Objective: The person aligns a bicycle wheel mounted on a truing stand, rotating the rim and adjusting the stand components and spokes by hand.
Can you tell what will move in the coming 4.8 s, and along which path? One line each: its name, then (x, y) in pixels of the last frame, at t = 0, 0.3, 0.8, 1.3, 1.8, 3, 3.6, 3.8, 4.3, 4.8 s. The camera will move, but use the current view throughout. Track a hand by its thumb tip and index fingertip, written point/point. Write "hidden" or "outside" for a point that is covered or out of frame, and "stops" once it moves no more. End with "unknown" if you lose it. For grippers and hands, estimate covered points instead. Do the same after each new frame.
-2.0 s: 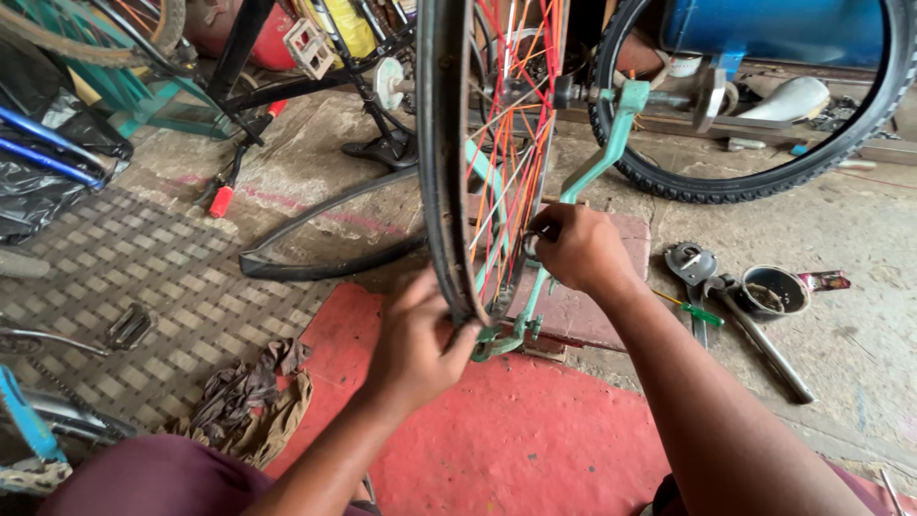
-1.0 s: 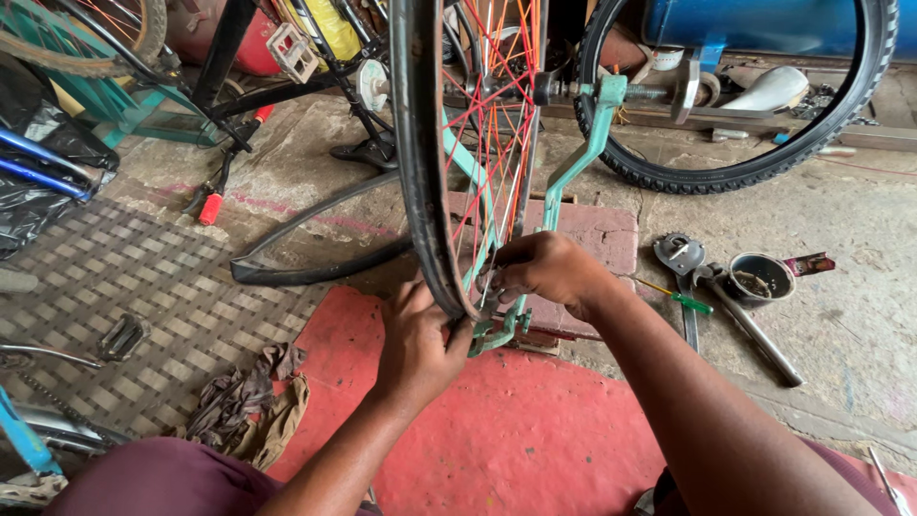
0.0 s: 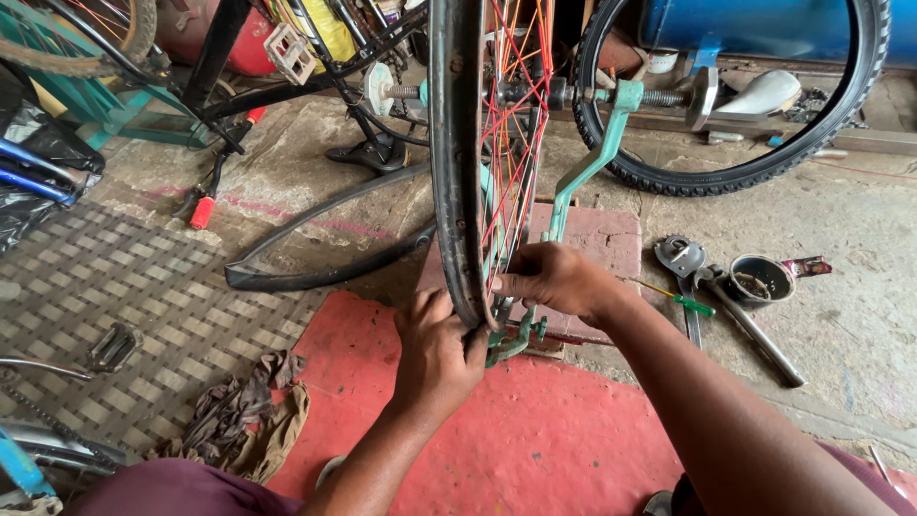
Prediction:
right hand: (497, 291)/(517, 286) (513, 289)/(498, 281) (496, 291)/(503, 285) (499, 293)/(520, 298) (525, 279)/(518, 264) (499, 295)/(501, 286) (500, 288)/(501, 283) (499, 288)/(498, 292) (499, 295)/(505, 288) (493, 291)/(479, 285)

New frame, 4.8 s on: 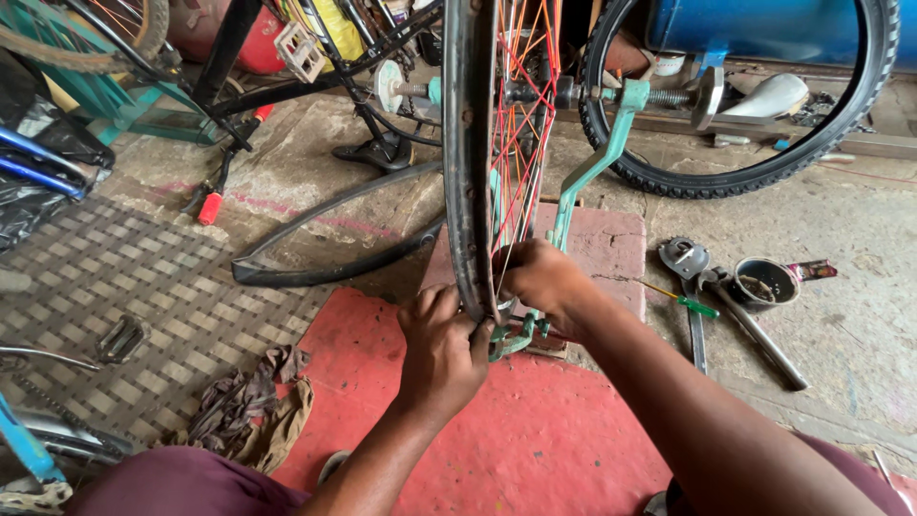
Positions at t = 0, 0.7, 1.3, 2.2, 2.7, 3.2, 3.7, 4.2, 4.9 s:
bicycle wheel with orange and red spokes: (496, 139) (498, 134) (499, 132) (497, 131) (498, 133) (499, 133) (505, 136) (509, 136) (538, 110)
small round metal spoke wrench: (506, 302) (513, 302) (510, 300) (526, 284) (521, 280) (519, 283) hidden hidden (591, 286)
left hand: (493, 327)/(493, 323) (496, 326)/(491, 327) (499, 324)/(499, 322) (497, 323)/(495, 322) (492, 325)/(493, 317) (491, 326)/(489, 322) (495, 323)/(486, 321) (495, 327)/(491, 323) (459, 324)/(465, 278)
right hand: (498, 285)/(485, 279) (507, 284)/(502, 282) (515, 289)/(516, 277) (526, 263)/(524, 269) (523, 268)/(520, 265) (519, 271)/(519, 270) (517, 285)/(526, 276) (515, 269)/(523, 261) (572, 292)/(573, 275)

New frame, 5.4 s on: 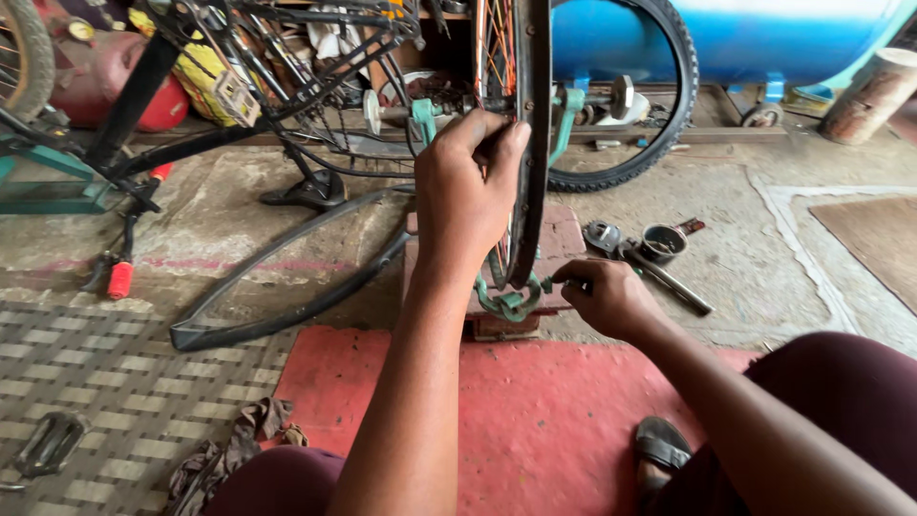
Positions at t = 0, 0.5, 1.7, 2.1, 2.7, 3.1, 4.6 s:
bicycle wheel with orange and red spokes: (519, 126) (509, 122) (511, 120) (508, 118) (507, 120) (507, 119) (466, 144)
small round metal spoke wrench: (561, 260) (570, 277) (569, 280) (569, 279) hidden hidden (501, 255)
left hand: (524, 121)/(511, 133) (466, 277)/(453, 255) (494, 289)/(487, 267) (506, 288)/(495, 268) (505, 287)/(496, 275) (507, 286)/(497, 276) (492, 288)/(479, 252)
right hand: (566, 290)/(557, 277) (554, 282)/(553, 267) (551, 287)/(553, 269) (551, 288)/(552, 269) (550, 282)/(551, 268) (548, 280)/(549, 268) (511, 258)/(499, 242)

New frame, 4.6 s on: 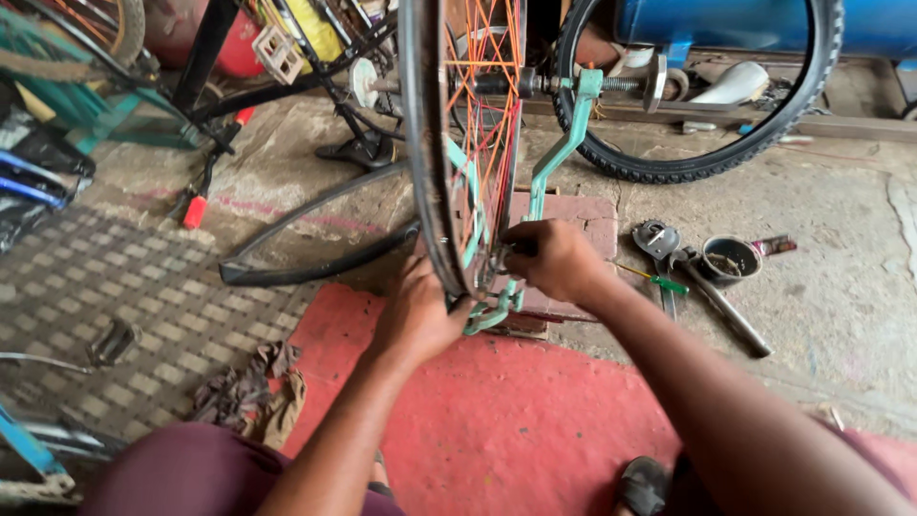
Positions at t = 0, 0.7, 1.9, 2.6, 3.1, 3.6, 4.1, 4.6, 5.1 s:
bicycle wheel with orange and red spokes: (461, 132) (459, 138) (462, 142) (451, 143) stops
small round metal spoke wrench: (502, 258) (487, 283) (486, 287) (482, 269) (481, 280) (479, 279) (480, 275) (478, 277) (476, 283)
left hand: (475, 296)/(466, 255) (478, 305)/(478, 296) stops
right hand: (510, 264)/(505, 243) (479, 264)/(485, 264) (482, 273)/(478, 268) (493, 252)/(484, 245) (468, 261)/(482, 257) (475, 269)/(480, 257) (487, 257)/(481, 250) (471, 259)/(488, 263) (468, 274)/(485, 260)

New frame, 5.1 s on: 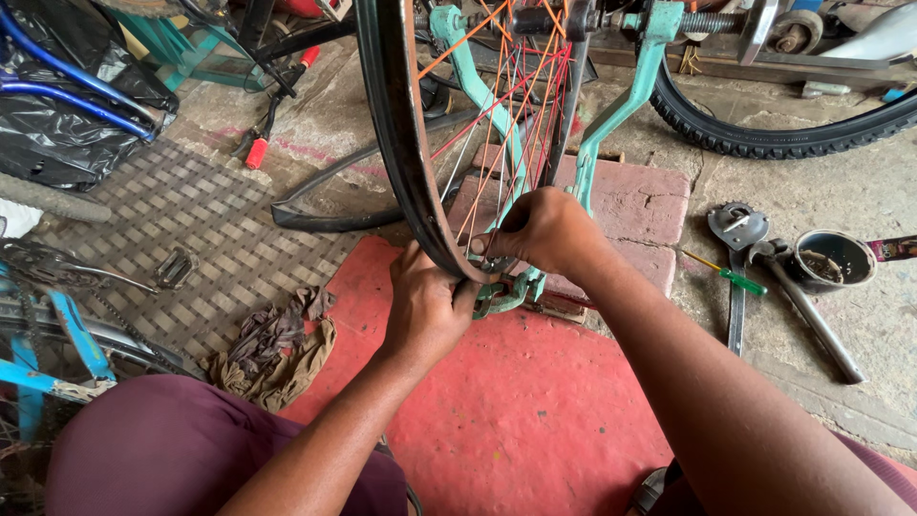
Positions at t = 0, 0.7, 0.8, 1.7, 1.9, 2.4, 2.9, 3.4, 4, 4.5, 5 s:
bicycle wheel with orange and red spokes: (471, 100) (470, 104) (470, 106) (472, 122) (472, 122) (474, 114) (476, 107) (477, 103) stops
right hand: (483, 251)/(511, 235) (505, 233)/(505, 222) (504, 228)/(504, 224) (491, 221)/(503, 229) (485, 233)/(514, 220) (492, 243)/(511, 232) (506, 233)/(507, 226) (509, 233)/(507, 234) (491, 236)/(519, 223) (487, 249)/(507, 227) (502, 246)/(504, 237)

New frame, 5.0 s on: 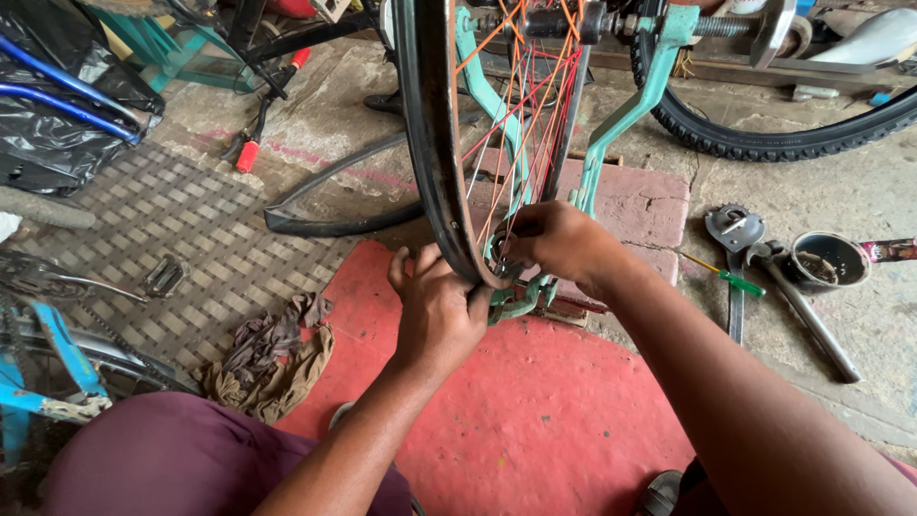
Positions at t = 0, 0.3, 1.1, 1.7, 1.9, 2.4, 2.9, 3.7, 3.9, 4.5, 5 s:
right hand: (506, 250)/(507, 241) (525, 232)/(517, 233) (498, 255)/(519, 236) (506, 247)/(504, 245) (515, 248)/(516, 242) (525, 239)/(517, 241) (492, 245)/(521, 230) (504, 246)/(500, 244) (507, 252)/(516, 251) (511, 230)/(508, 232) (496, 258)/(517, 243)

